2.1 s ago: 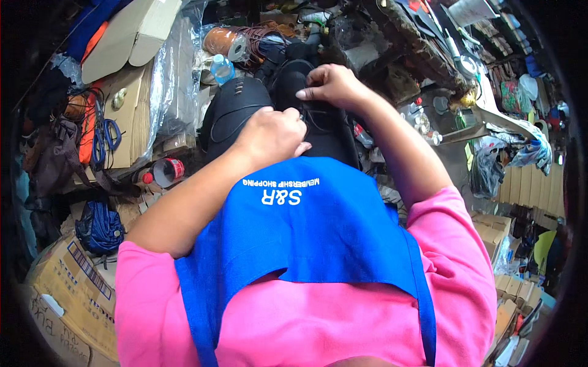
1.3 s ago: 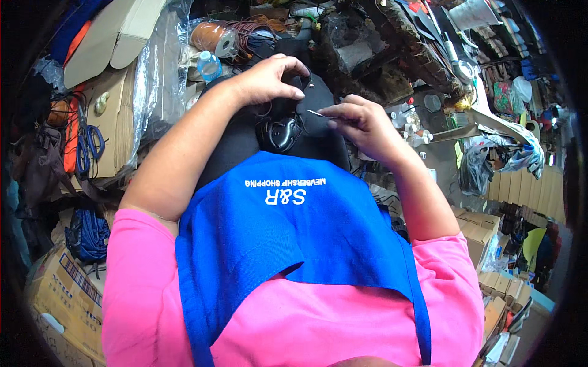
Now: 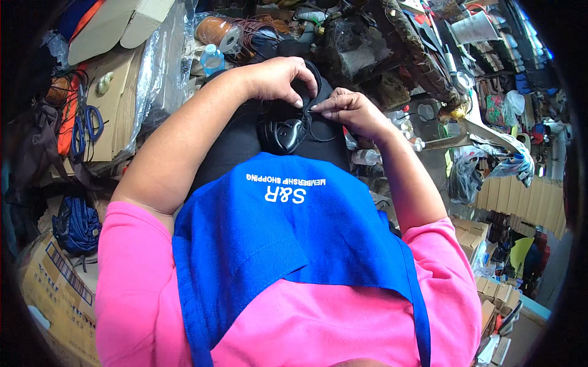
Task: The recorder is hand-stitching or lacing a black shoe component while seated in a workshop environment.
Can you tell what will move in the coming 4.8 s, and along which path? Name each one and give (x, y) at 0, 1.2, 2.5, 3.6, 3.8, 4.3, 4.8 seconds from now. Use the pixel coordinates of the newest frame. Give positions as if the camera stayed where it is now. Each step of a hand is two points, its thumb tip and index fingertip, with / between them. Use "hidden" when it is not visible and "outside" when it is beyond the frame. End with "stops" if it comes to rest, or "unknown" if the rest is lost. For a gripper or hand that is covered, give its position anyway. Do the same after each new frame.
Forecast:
black leather shoe: (288, 114) hidden (289, 105) (288, 103) (289, 104) (289, 102) (293, 100)
black stitching thread: (317, 133) (298, 122) (311, 126) (310, 125) (309, 126) (312, 121) (322, 115)
metal sewing needle: (310, 111) hidden (301, 108) (305, 109) (308, 109) (325, 110) hidden
left hand: (295, 107)/(311, 95) (248, 74)/(246, 66) (274, 107)/(287, 103) (278, 111)/(285, 97) (285, 111)/(284, 103) (278, 106)/(277, 98) (290, 106)/(291, 100)

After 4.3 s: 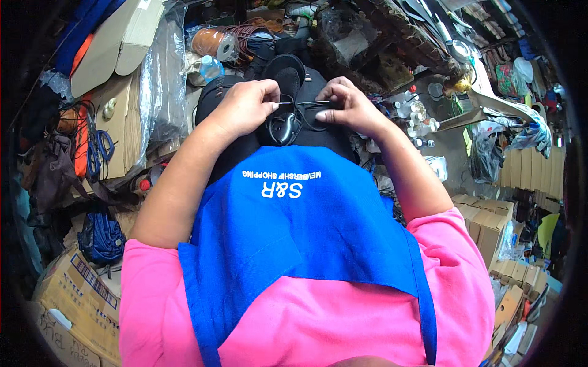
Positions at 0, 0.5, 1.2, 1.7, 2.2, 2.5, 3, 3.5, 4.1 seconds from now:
black stitching thread: (307, 114) (317, 107) (293, 102) (297, 105) (313, 108) (311, 108) (307, 108) (301, 112) hidden
metal sewing needle: (321, 102) hidden hidden hidden hidden (308, 98) (306, 101) (297, 106) hidden
left hand: (273, 105)/(271, 98) (285, 103)/(285, 98) (178, 104)/(180, 101) (163, 117)/(165, 107) (98, 100)/(93, 82) (295, 97)/(297, 72) (295, 102)/(292, 93) (289, 107)/(299, 100) (279, 104)/(280, 92)
right hand: (319, 112)/(320, 103) (339, 77)/(343, 71) (368, 94)/(367, 92) (353, 117)/(349, 105) (432, 147)/(426, 140) (322, 101)/(318, 93) (318, 101)/(313, 95) (317, 114)/(308, 106) (309, 110)/(304, 101)

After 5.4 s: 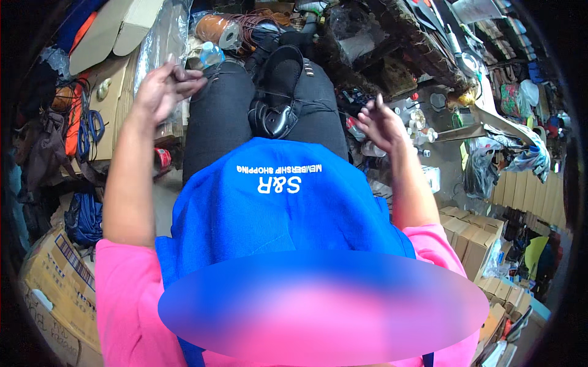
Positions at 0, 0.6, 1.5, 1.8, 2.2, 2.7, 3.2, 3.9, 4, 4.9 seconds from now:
black leather shoe: (277, 94) (292, 88) (288, 109) (281, 103) (284, 101) (282, 102) (282, 101) (297, 100) (295, 100) (291, 95)
black stitching thread: (305, 103) (210, 101) (210, 101) (295, 111) (301, 112) (300, 114) (301, 115) (313, 114) (311, 113) (298, 109)
metal sewing needle: hidden hidden hidden (314, 104) (309, 102) (303, 102) (300, 100) (313, 102) (311, 101) (300, 97)
left hand: (167, 59)/(166, 77) (283, 137)/(273, 119) (307, 91)/(312, 70) (297, 90)/(304, 71) (297, 90)/(306, 81) (286, 96)/(307, 81) (284, 96)/(304, 80) (302, 97)/(326, 79) (292, 95)/(311, 73) (265, 100)/(271, 94)
right hand: (379, 98)/(371, 103) (300, 85)/(319, 70) (308, 112)/(312, 107) (330, 117)/(336, 115) (326, 110)/(316, 99) (321, 111)/(311, 100) (312, 104)/(307, 98) (323, 109)/(323, 101) (322, 108)/(321, 99) (323, 122)/(309, 105)

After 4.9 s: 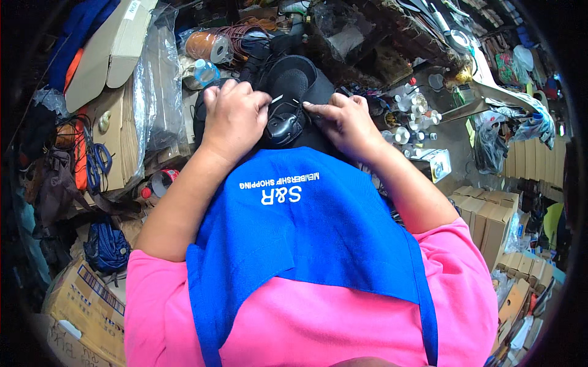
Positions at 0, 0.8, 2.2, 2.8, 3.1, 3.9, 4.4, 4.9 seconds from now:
black stitching thread: (298, 114) (312, 118) (309, 118) (310, 118) (310, 119) (308, 120) (308, 120) (319, 114)
metal sewing needle: (298, 102) (304, 104) (303, 104) (303, 104) (306, 106) (307, 106) (302, 105) (322, 100)
metal sewing needle: (277, 98) (294, 104) hidden hidden hidden (290, 104) hidden hidden
left hand: (264, 110)/(269, 104) (269, 104)/(284, 98) (278, 103)/(290, 101) (279, 103)/(291, 100) (281, 113)/(289, 103) (278, 111)/(282, 100) (288, 108)/(284, 103) (285, 101)/(288, 95)
right hand: (324, 123)/(307, 108) (328, 108)/(309, 102) (329, 109)/(306, 103) (322, 110)/(307, 103) (321, 113)/(308, 103) (314, 114)/(306, 101) (310, 108)/(313, 105) (344, 111)/(346, 111)

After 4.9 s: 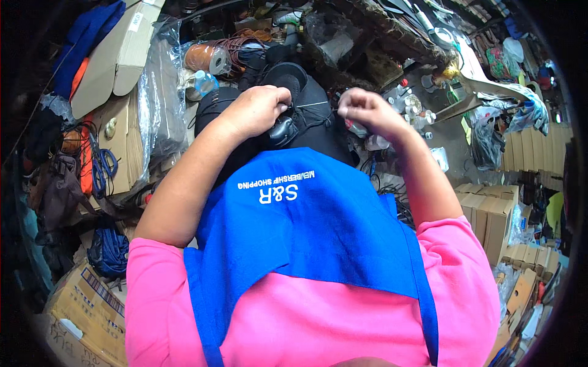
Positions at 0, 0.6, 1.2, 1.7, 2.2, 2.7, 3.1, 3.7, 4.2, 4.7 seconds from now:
black stitching thread: (314, 117) (315, 106) (296, 107) (286, 110) (298, 112) (311, 111) (308, 110) (306, 111) (299, 114) hidden
metal sewing needle: (316, 104) (332, 91) (344, 103) (321, 114) (314, 108) (307, 102) (304, 103) (306, 105) (299, 109) hidden
left hand: (281, 106)/(284, 101) (285, 108)/(285, 105) (196, 119)/(202, 113) (222, 127)/(223, 124) (69, 122)/(62, 106) (294, 103)/(297, 87) (293, 109)/(296, 101) (295, 110)/(297, 102) (292, 110)/(297, 103) (285, 113)/(297, 102)
right hand: (337, 113)/(339, 113) (342, 89)/(343, 86) (355, 105)/(353, 99) (326, 118)/(321, 109) (437, 145)/(431, 135) (316, 103)/(314, 97) (318, 104)/(311, 96) (321, 102)/(315, 97) (311, 115)/(308, 107) (311, 117)/(307, 115)

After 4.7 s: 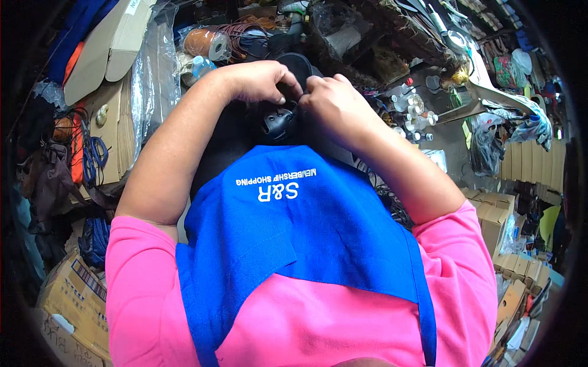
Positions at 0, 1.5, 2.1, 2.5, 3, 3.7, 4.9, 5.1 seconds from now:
black leather shoe: (286, 103) (280, 98) (291, 87) (288, 94) (286, 106) (283, 100) stops
black stitching thread: hidden (291, 101) (221, 91) (221, 91) (221, 91) (293, 106) (294, 106) (300, 108)
left hand: (285, 105)/(298, 93) (184, 59)/(179, 81) (285, 142)/(280, 114) (287, 137)/(278, 118) (301, 93)/(302, 75) (293, 94)/(303, 77) (291, 98)/(307, 83) (292, 99)/(308, 84)
right hand: (313, 110)/(308, 108) (366, 80)/(364, 99) (297, 89)/(306, 69) (296, 88)/(315, 79) (311, 115)/(321, 113) (324, 107)/(313, 97) stops

